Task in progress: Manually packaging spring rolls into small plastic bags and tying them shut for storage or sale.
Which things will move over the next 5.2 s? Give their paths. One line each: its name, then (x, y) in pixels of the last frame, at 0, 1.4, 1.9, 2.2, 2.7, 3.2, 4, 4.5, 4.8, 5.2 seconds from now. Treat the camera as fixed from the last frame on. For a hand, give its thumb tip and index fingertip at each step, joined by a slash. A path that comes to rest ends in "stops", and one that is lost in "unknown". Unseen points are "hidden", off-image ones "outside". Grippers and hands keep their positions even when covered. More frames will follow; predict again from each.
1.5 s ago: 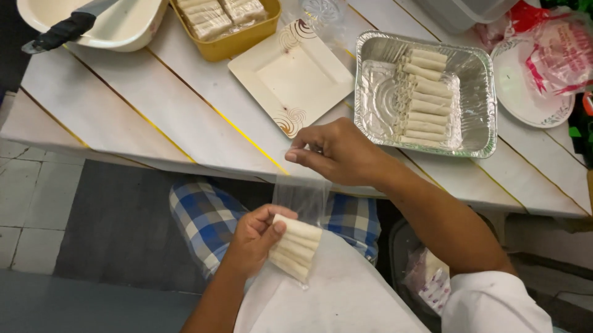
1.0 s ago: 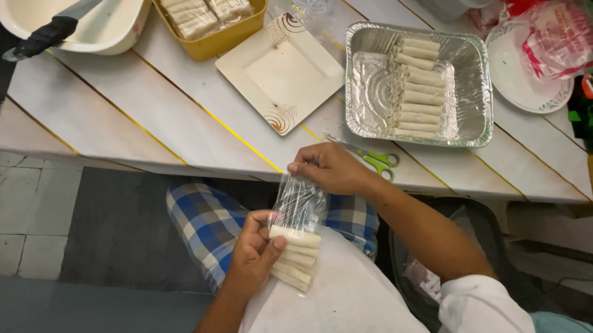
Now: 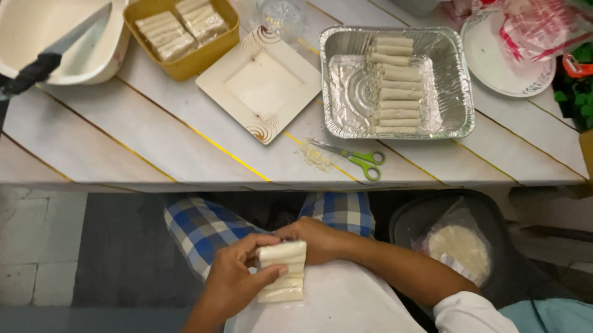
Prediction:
plastic bag of spring rolls: (282, 271) (282, 257) (248, 189) (241, 175) (233, 160) (151, 49) (161, 15) (160, 17) (165, 14) (168, 12)
left hand: (284, 267)/(280, 243) (280, 254)/(274, 234) (240, 184)/(239, 180) (230, 173)/(233, 166) (226, 164)/(220, 158) (142, 46)/(120, 35) (161, 15)/outside (171, 47)/(159, 26) (181, 43)/outside (183, 37)/outside
right hand: (283, 260)/(276, 253) (288, 263)/(279, 249) (254, 178)/(248, 170) (246, 169)/(242, 151) (255, 153)/(252, 139) (260, 157)/(255, 139) (259, 155)/(254, 137) (257, 158)/(252, 141) stops

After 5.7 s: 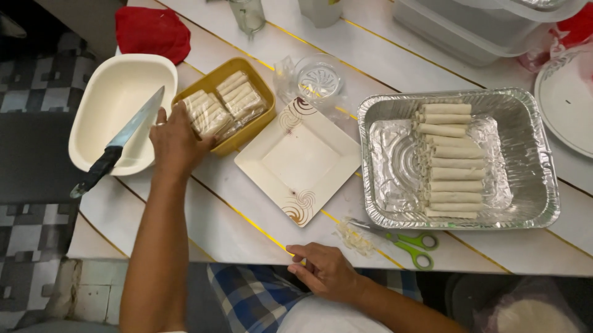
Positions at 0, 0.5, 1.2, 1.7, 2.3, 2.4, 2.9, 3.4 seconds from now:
left hand: (215, 140)/(184, 107) (219, 135)/(199, 97) (217, 122)/(205, 100) (221, 128)/(216, 95) (232, 123)/(231, 107) (229, 124)/(230, 102) (258, 165)/(251, 140) (261, 213)/(256, 202)
right hand: (292, 267)/(289, 250) (294, 267)/(291, 251) (294, 270)/(289, 254) (294, 272)/(289, 255) (304, 270)/(299, 254) (305, 271)/(300, 255) (307, 288)/(303, 276) (313, 291)/(309, 277)

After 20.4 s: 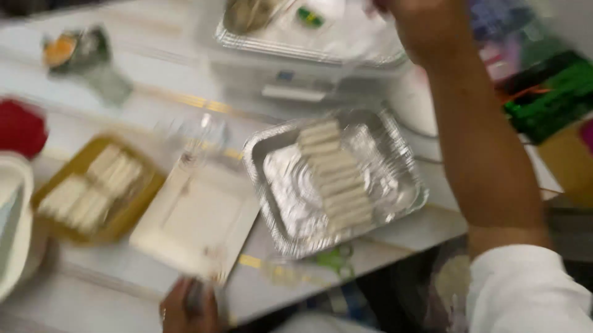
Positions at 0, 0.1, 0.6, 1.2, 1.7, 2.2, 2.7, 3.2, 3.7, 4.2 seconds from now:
empty clear plastic bag: (371, 51) (353, 101) outside outside (192, 320) (187, 312) (188, 305) (178, 302) (175, 321) outside
square white plate: (198, 218) (198, 218) (198, 218) (197, 234) (196, 238) (183, 234) (180, 230) (170, 228) (165, 240) (165, 240)
yellow plastic container: (96, 189) (96, 189) (96, 189) (96, 189) (96, 189) (100, 187) (90, 191) (78, 201) stops
left hand: (207, 284)/(193, 280) (198, 285)/(182, 277) outside outside (105, 308)/(111, 304) (105, 271)/(112, 270) (111, 261)/(99, 259) (120, 271)/(95, 263) (111, 321)/(98, 318) outside
right hand: (363, 17)/(354, 13) (338, 51)/(327, 47) outside (207, 319)/(208, 292) (213, 321)/(207, 296) (203, 310)/(197, 284) (200, 304)/(195, 276) (199, 292)/(195, 265) (222, 299)/(207, 280) (205, 326)/(195, 317)

